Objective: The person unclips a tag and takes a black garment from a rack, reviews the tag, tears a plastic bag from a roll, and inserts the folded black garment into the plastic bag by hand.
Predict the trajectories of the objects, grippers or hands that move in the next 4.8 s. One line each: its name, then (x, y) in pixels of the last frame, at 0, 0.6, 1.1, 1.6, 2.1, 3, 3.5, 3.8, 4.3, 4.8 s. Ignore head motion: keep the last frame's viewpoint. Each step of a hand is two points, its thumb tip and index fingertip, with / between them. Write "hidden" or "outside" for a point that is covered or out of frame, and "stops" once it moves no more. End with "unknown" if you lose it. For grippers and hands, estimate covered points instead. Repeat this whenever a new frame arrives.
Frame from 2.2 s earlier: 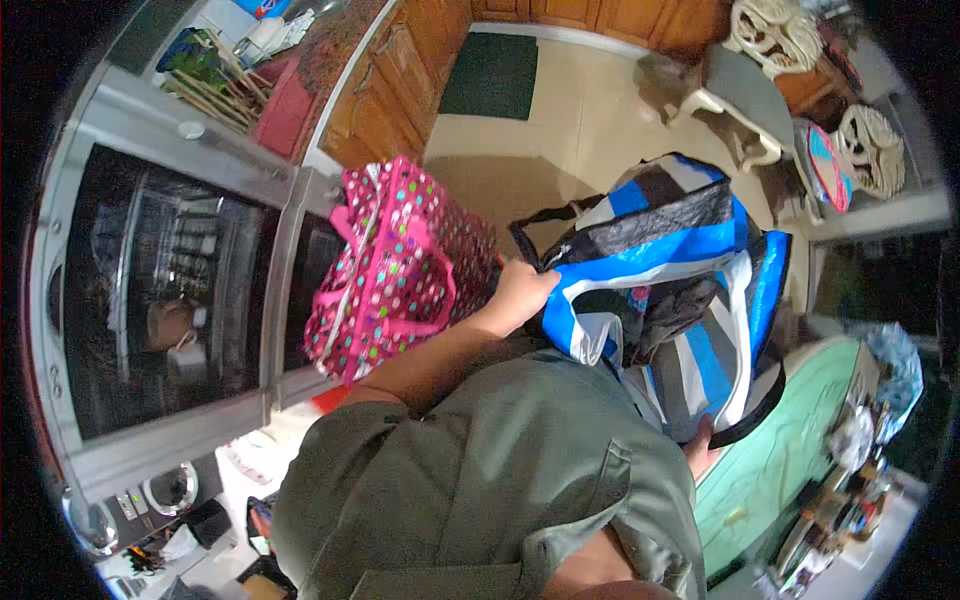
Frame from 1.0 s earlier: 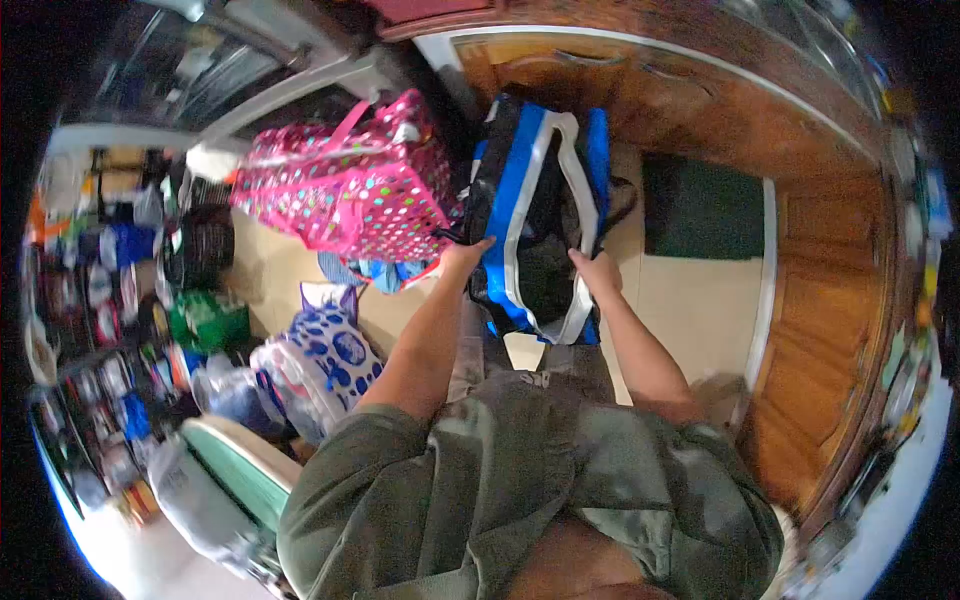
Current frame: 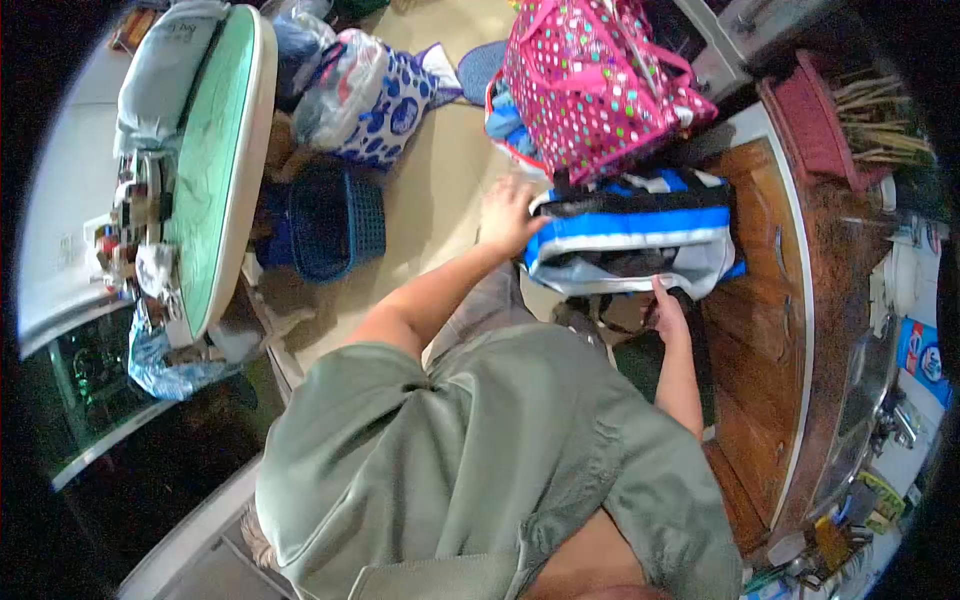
left hand: (545, 220)/(531, 185) (418, 423)/(411, 421) (402, 285)/(406, 280) (370, 347)/(368, 352) (335, 121)/(336, 128) outside outside outside outside unknown
right hand: (654, 276)/(648, 291) (634, 325)/(642, 321) (624, 333)/(628, 334) (491, 252)/(495, 266) (473, 123)/(477, 136) outside outside outside outside outside

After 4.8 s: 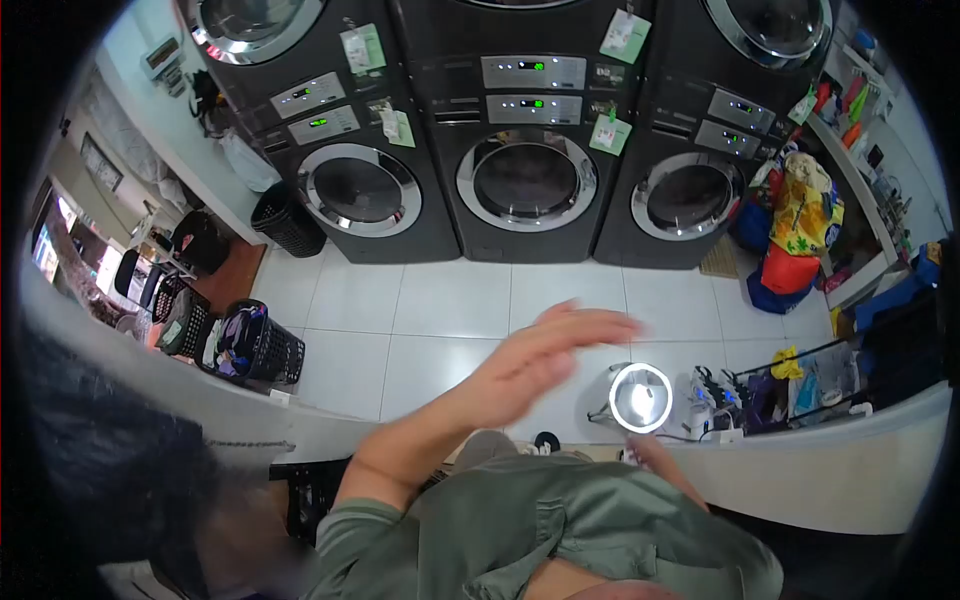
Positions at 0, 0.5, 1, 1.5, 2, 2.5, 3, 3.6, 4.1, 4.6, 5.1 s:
left hand: (578, 360)/(624, 336) (509, 157)/(566, 194) (443, 268)/(435, 260) (358, 347)/(368, 360) (279, 329)/(285, 338) (286, 263)/(286, 268) (398, 219)/(400, 223) (578, 214)/(572, 215) (820, 217)/(821, 218) (933, 262)/(934, 267) (944, 293)/(944, 292)
right hand: (628, 438)/(629, 448) (600, 375)/(600, 381) (558, 278)/(562, 284) (433, 252)/(439, 256) (376, 234)/(382, 238) (350, 233)/(356, 237) (381, 400)/(385, 404) (599, 333)/(597, 335) (765, 348)/(761, 353) (931, 248)/(936, 252) unknown

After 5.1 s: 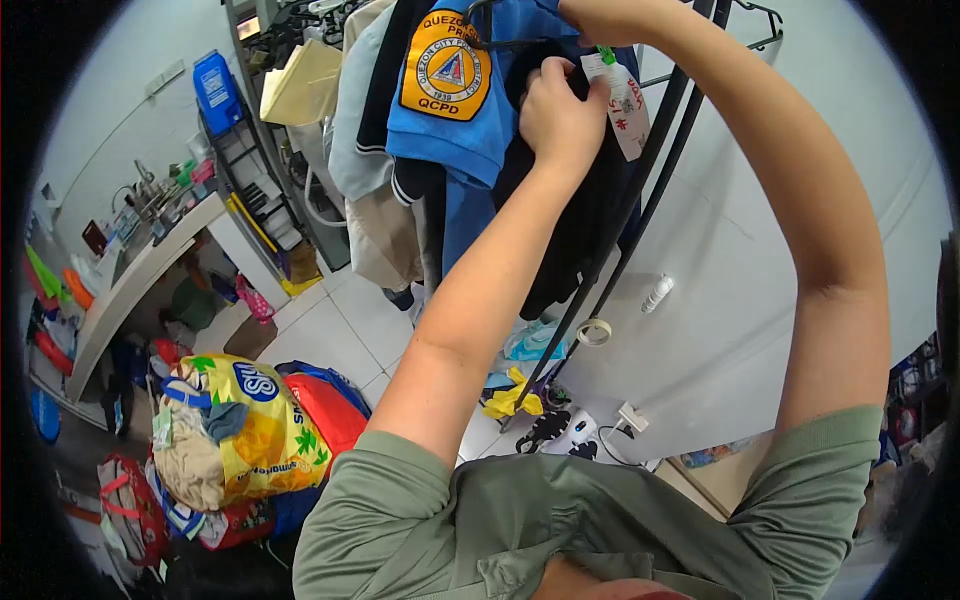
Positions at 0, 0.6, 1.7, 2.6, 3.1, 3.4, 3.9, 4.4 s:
black garment: (578, 210) (564, 215) (550, 215) (552, 218) (546, 219) (545, 225) (522, 278) (453, 414)
white paper tag with red writing: (622, 105) (576, 102) (572, 89) (576, 91) (570, 84) (573, 99) (567, 197) (476, 336)
green clothespin: (606, 54) (582, 38) (553, 22) (548, 24) (547, 18) (603, 87) (664, 194) (694, 270)
left hand: (604, 82)/(565, 73) (552, 73)/(543, 66) (539, 51)/(527, 52) (536, 55)/(527, 54) (528, 51)/(521, 49) (539, 67)/(532, 62) (522, 169)/(510, 158) (452, 305)/(454, 300)
right hand: (596, 45)/(604, 37) (574, 23)/(578, 10) outside/(550, 2) (525, 1)/(542, 10) outside outside (695, 143)/(684, 135) (696, 272)/(701, 269)

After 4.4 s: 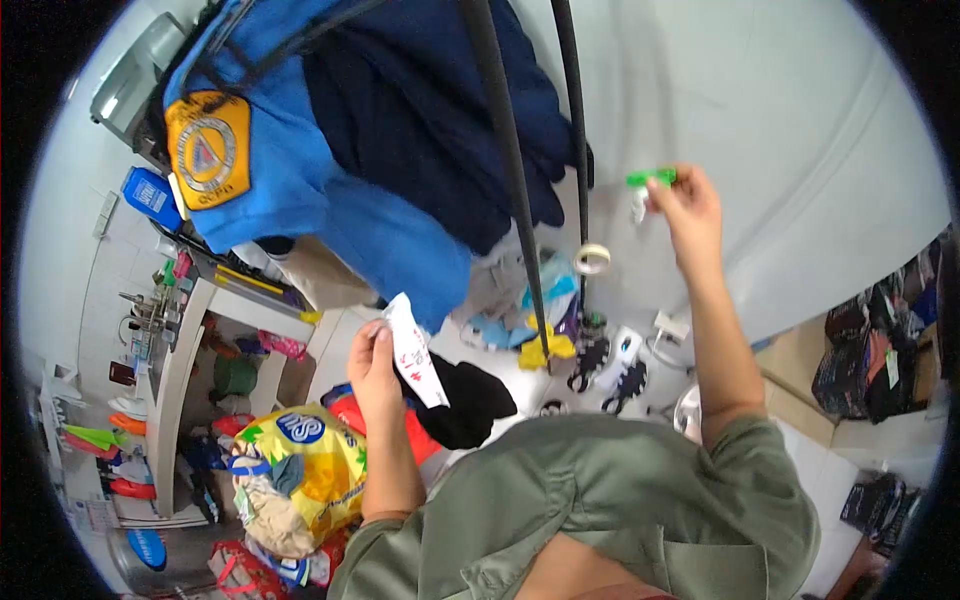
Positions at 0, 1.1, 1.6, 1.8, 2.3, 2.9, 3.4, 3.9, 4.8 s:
black garment: (465, 402) (503, 394) (636, 414) (717, 479) (823, 537) hidden hidden hidden hidden
white paper tag with red writing: (415, 354) (470, 400) (610, 427) (713, 463) (825, 547) hidden hidden hidden hidden
left hand: (382, 332)/(385, 324) (457, 377)/(461, 373) (630, 421)/(634, 424) (738, 455)/(739, 460) (842, 533)/(839, 533) unknown
right hand: (652, 182)/(659, 173) (634, 342)/(643, 343) (688, 460)/(686, 461) (725, 497)/(719, 495) (834, 545)/(832, 538) unknown

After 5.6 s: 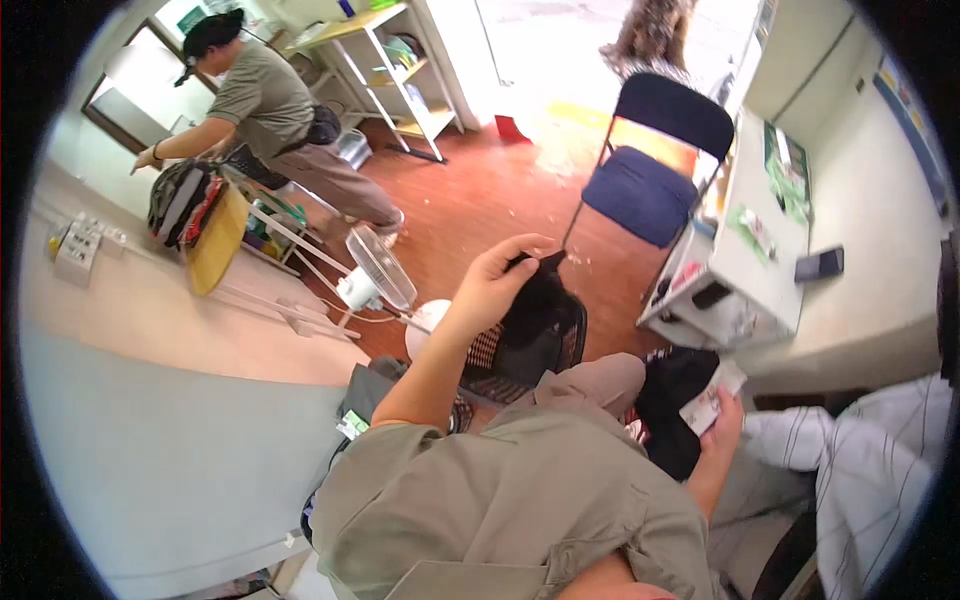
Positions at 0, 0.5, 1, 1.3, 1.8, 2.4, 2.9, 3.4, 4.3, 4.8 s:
black garment: (535, 304) (534, 154) (480, 97) (482, 88) (408, 79) (360, 80) (355, 81) (361, 70) (345, 33) (348, 22)
white paper tag with red writing: (711, 399) (697, 287) (504, 101) (465, 97) (382, 83) (348, 88) (348, 85) (350, 71) (316, 28) (326, 21)
dark blue spray bottle: (348, 6) (348, 6) (348, 6) (348, 6) (348, 6) (348, 6) (344, 5) (349, 5) (399, 55) (399, 41)
left hand: (537, 264)/(550, 243) (494, 109)/(501, 101) (495, 93)/(503, 99) (457, 93)/(463, 96) (378, 81)/(383, 81) (344, 87)/(349, 87) (340, 88)/(345, 85) (340, 75)/(344, 74) (314, 22)/(319, 21) (326, 17)/(328, 22)
right hand: (721, 386)/(722, 375) (703, 274)/(704, 268) (506, 96)/(506, 97) (486, 88)/(485, 92) (506, 67)/(505, 71) (385, 19)/(385, 20) outside outside (383, 44)/(380, 45) (381, 30)/(379, 33)

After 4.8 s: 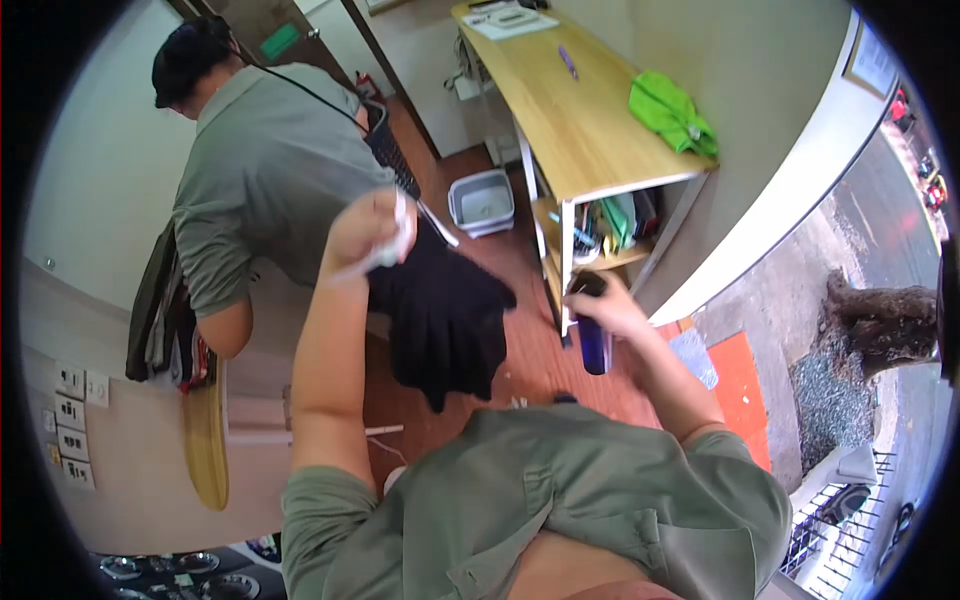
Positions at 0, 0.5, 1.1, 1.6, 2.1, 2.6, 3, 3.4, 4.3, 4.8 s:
black garment: (446, 322) (492, 300) (479, 317) (578, 442) outside outside outside outside outside outside
white paper tag with red writing: (381, 247) (450, 334) (472, 274) (632, 436) outside outside outside outside outside outside
dark blue spray bottle: (593, 330) (604, 31) (620, 43) stops
left hand: (383, 226)/(395, 239) (459, 319)/(460, 329) (468, 259)/(463, 273) (587, 422)/(599, 405) outside outside outside outside outside outside
right hand: (568, 301)/(565, 286) (590, 1)/outside (465, 152)/(470, 149) (624, 451)/(631, 436) outside outside outside outside outside outside

